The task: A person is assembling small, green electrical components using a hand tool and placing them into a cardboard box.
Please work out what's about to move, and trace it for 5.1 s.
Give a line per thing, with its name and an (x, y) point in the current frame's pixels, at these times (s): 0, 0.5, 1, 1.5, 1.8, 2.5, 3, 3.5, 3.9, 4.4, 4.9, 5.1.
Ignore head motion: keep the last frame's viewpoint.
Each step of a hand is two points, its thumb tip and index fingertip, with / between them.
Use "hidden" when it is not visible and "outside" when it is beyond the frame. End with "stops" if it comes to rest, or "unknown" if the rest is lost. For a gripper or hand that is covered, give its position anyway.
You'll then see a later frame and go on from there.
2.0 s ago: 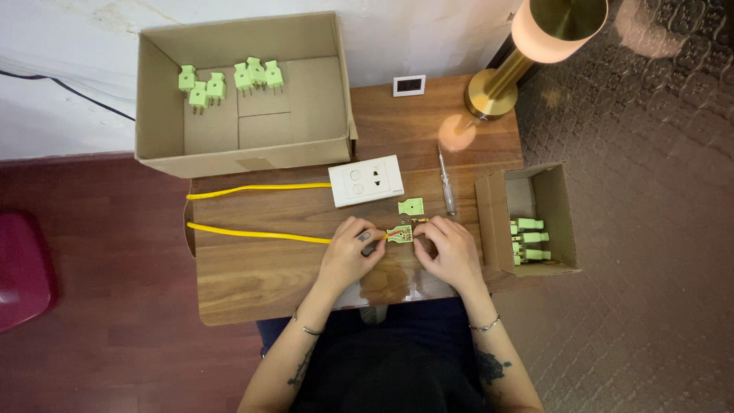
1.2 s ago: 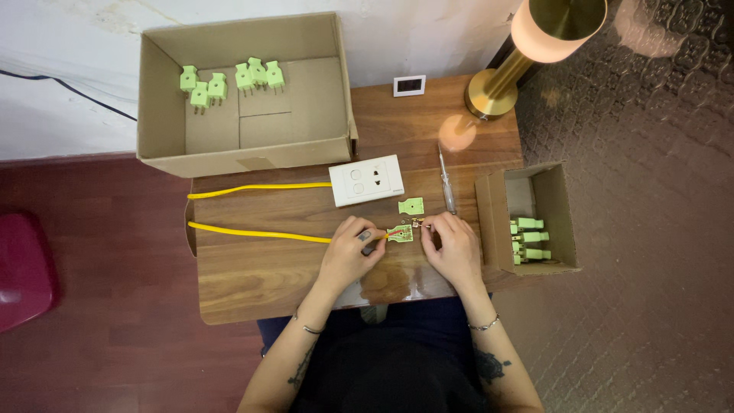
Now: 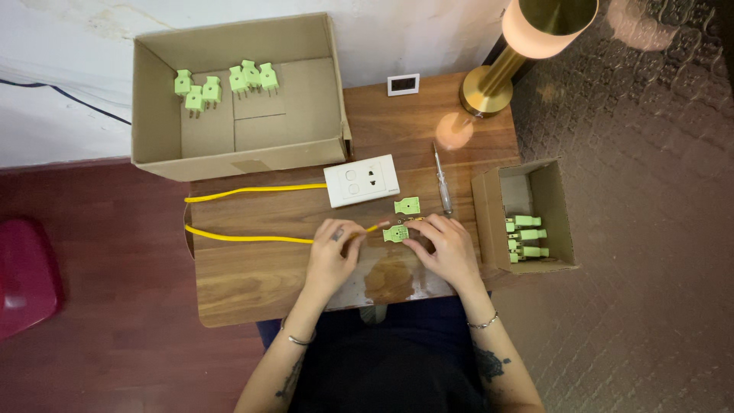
left hand: (362, 236)/(365, 235) (365, 214)/(369, 217) (356, 215)/(361, 215) (391, 241)/(389, 228) (396, 245)/(395, 227) stops
right hand: (405, 241)/(406, 226) (405, 242)/(406, 227) (405, 241)/(405, 226) (406, 242)/(406, 227) (407, 241)/(407, 226) (421, 229)/(420, 225) (417, 232)/(416, 231) (414, 236)/(412, 235) (420, 227)/(420, 225) (422, 223)/(422, 223) (414, 229)/(413, 229) (414, 230)/(413, 228)

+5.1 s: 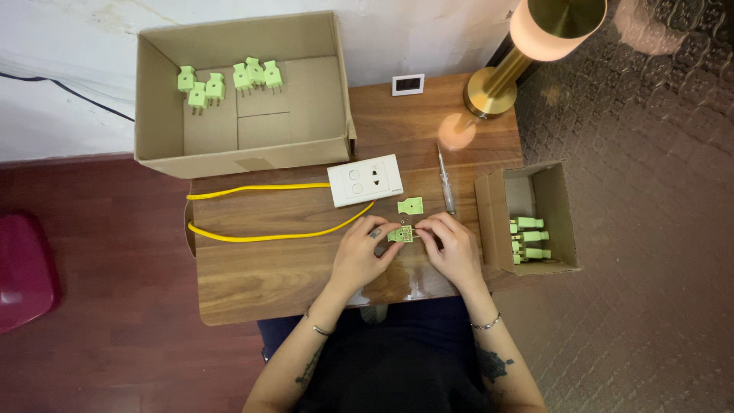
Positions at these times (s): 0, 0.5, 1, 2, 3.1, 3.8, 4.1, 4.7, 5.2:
green plug cover: (411, 206) (411, 206) (410, 205) (415, 202) (413, 224) (401, 234) (401, 233) (400, 237) hidden
right hand: (417, 230)/(417, 229) (411, 238)/(412, 232) (419, 219)/(410, 212) (428, 209)/(418, 193) (414, 236)/(415, 214) (404, 245)/(402, 224) (405, 244)/(402, 224) (406, 245)/(402, 230) (407, 243)/(407, 234)

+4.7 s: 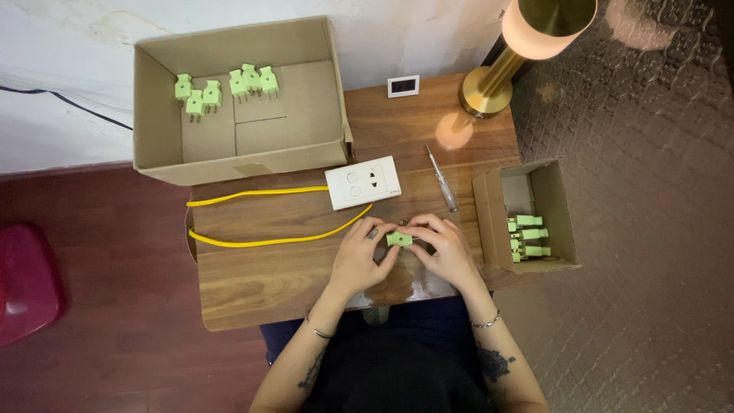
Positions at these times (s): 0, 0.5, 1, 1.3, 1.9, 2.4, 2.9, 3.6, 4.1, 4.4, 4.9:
left hand: (397, 248)/(397, 230) (398, 242)/(398, 235) (398, 248)/(404, 228) (382, 237)/(389, 231) (385, 233)/(385, 231) (399, 241)/(400, 237) (404, 241)/(405, 235) stops
right hand: (405, 246)/(401, 231) (406, 244)/(407, 236) (411, 248)/(411, 245) (411, 246)/(413, 245) (413, 244)/(414, 241) (413, 242)/(415, 236) stops

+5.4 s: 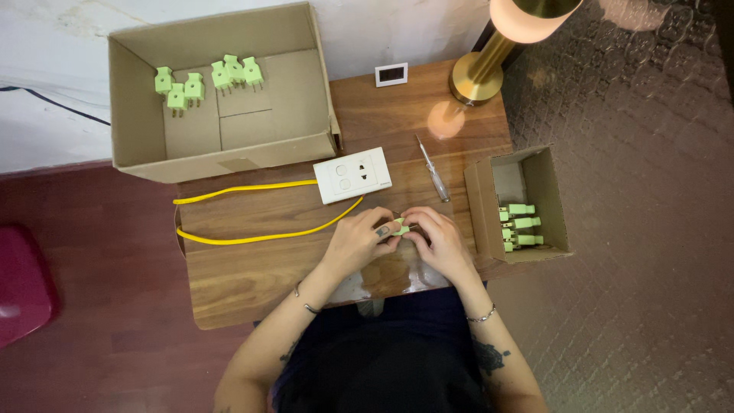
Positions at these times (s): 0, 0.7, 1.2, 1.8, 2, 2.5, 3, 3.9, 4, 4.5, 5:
green plug body: (400, 228) (402, 230) (387, 217) (387, 209) (391, 210) (395, 212) (395, 210) stops
clear-handled screwdriver: (434, 173) (434, 173) (434, 173) (434, 173) (434, 173) (434, 173) (434, 171) (432, 200) (436, 210) (426, 231) (425, 230)
left hand: (397, 235)/(395, 229) (392, 237)/(397, 228) (388, 230)/(385, 217) (387, 224)/(383, 210) (392, 224)/(389, 210) (395, 226)/(394, 212) (390, 221)/(392, 210) stops
right hand: (403, 233)/(404, 225) (402, 237)/(405, 220) (404, 215)/(401, 208) (403, 214)/(403, 214) (399, 216)/(401, 215) (397, 215)/(406, 215) (408, 204)/(411, 201) (434, 210)/(439, 205) (440, 222)/(445, 214) (435, 243)/(435, 236) (432, 243)/(434, 235)

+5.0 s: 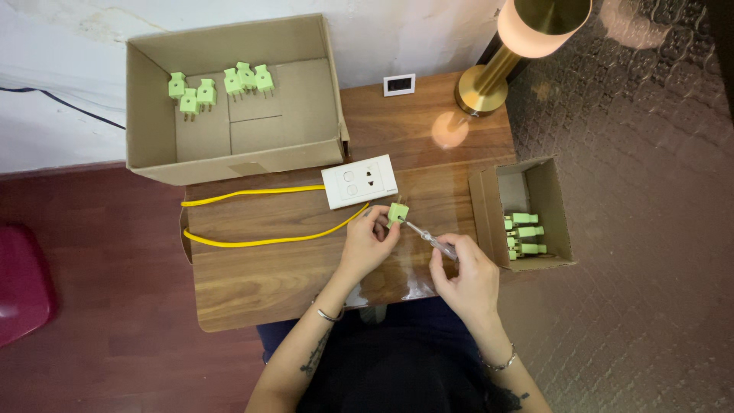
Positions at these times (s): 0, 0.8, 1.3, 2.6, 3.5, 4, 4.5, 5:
right hand: (437, 251)/(439, 244) (429, 248)/(434, 228) (429, 242)/(434, 226) (427, 240)/(432, 226) (434, 244)/(435, 234) stops

